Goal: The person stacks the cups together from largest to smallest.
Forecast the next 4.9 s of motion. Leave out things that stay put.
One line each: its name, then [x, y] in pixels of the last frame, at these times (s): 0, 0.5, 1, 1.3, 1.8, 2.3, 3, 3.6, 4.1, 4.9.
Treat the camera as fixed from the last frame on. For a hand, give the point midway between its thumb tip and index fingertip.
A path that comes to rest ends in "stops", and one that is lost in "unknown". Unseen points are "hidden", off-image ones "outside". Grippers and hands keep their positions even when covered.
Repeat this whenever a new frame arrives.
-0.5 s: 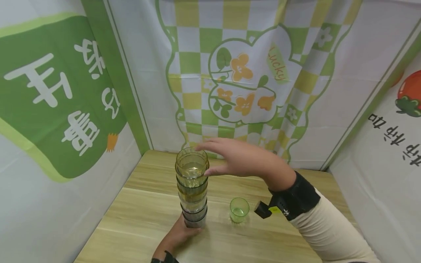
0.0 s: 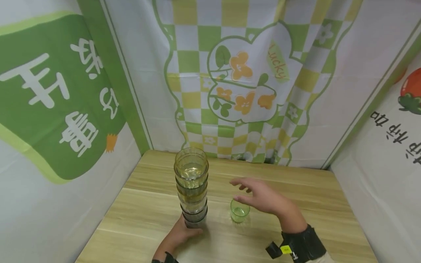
green transparent cup: [240, 210] [240, 210] [240, 210] [240, 210] [240, 210] [240, 209] [237, 206] [237, 209] [240, 217] [246, 229]
right hand: [225, 189] [253, 226] [252, 246] [245, 234] [241, 214] [232, 205] [221, 204] [224, 209] [230, 215] [238, 226]

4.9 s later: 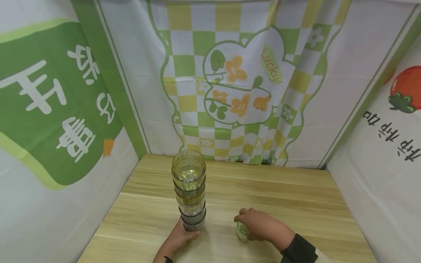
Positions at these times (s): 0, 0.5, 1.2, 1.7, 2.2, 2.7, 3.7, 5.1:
green transparent cup: [244, 230] [242, 219] [239, 178] [229, 152] [200, 142] [189, 159] stops
right hand: [236, 227] [232, 217] [230, 180] [218, 155] [187, 142] [180, 155] [224, 236] [221, 242]

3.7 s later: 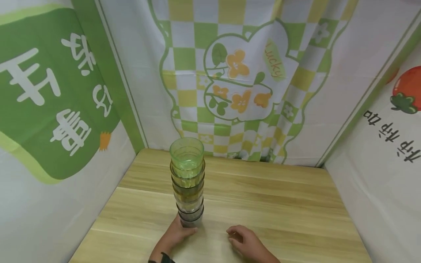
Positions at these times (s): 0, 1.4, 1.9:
yellow transparent cup: [187, 169] [187, 169] [207, 160]
green transparent cup: [187, 156] [187, 156] [203, 146]
stack of tinted cups: [189, 197] [191, 197] [203, 187]
left hand: [188, 215] [190, 214] [201, 203]

